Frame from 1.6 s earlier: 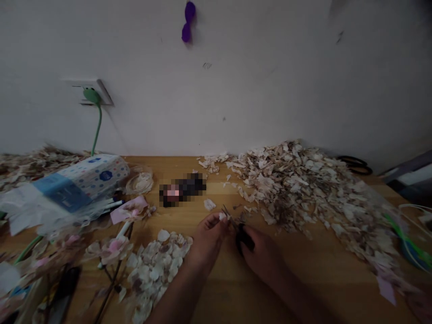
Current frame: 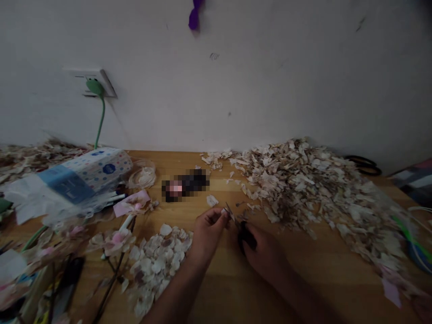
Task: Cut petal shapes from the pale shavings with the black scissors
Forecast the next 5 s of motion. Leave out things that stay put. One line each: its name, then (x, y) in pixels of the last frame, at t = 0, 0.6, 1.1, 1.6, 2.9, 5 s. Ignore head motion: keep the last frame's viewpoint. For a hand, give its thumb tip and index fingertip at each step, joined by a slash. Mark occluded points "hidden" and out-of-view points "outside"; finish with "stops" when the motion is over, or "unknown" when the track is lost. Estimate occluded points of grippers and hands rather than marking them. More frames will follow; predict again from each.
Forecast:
left hand: (232, 213)/(231, 217) (229, 213)/(229, 216) (231, 213)/(229, 218) (232, 214)/(229, 219) (225, 218)/(228, 221) (215, 199)/(213, 197)

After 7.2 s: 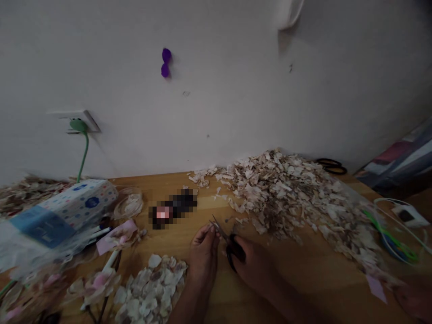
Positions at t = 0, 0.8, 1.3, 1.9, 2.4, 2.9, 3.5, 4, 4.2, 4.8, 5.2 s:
left hand: (216, 229)/(212, 226) (216, 229)/(214, 231) (214, 227)/(217, 231) (218, 229)/(220, 235) (216, 227)/(217, 231) (214, 228)/(216, 227) (217, 227)/(217, 228) (214, 228)/(216, 230) (216, 228)/(218, 232) stops
right hand: (228, 250)/(230, 250) (235, 252)/(232, 250) stops

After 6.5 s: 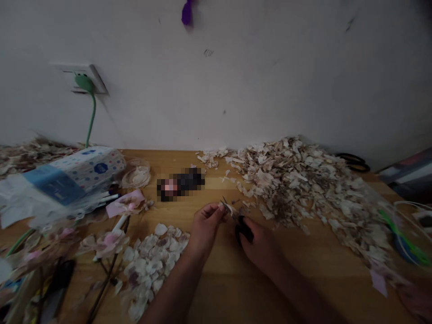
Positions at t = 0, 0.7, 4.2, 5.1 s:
left hand: (225, 207)/(226, 210) (224, 207)/(225, 208) (298, 191)/(302, 177) (344, 203)/(347, 201)

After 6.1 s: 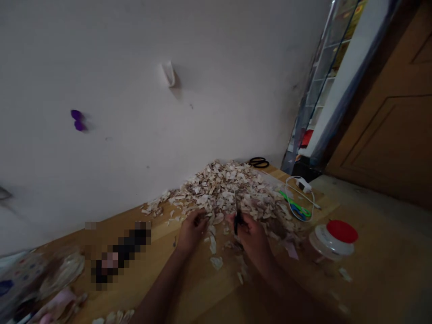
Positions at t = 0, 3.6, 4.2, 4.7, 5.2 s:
black scissors: hidden (221, 231) (189, 258) (203, 276) (221, 301)
small pale shaving: hidden (164, 260) (176, 270) (173, 270) (165, 267)
left hand: (207, 219)/(207, 214) (166, 262)/(165, 260) (173, 266)/(179, 270) (171, 266)/(174, 267) (164, 265)/(166, 264)

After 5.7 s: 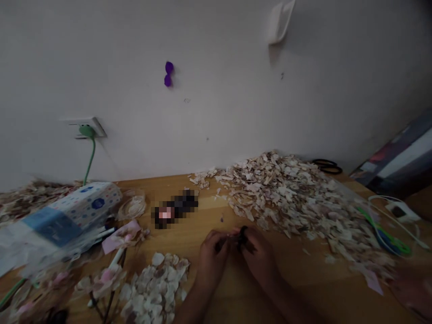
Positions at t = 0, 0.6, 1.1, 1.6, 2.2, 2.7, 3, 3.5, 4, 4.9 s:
black scissors: (241, 237) (241, 236) (256, 229) (237, 241) (227, 244) stops
small pale shaving: (230, 239) (232, 240) (227, 239) (215, 231) (211, 226) (211, 226) (209, 224) (211, 227) (210, 225) (214, 228)
left hand: (231, 240)/(234, 238) (232, 244)/(237, 242) (228, 236)/(227, 243) (212, 227)/(210, 227) (208, 224)/(206, 225) (208, 224)/(207, 226) (206, 223)/(206, 226) (209, 224)/(209, 226) stops
right hand: (244, 244)/(236, 237) (243, 244)/(232, 232) (246, 227)/(247, 225) (232, 244)/(234, 233) (229, 252)/(226, 239) (231, 257)/(227, 241) (230, 256)/(225, 245) (230, 256)/(225, 248) stops

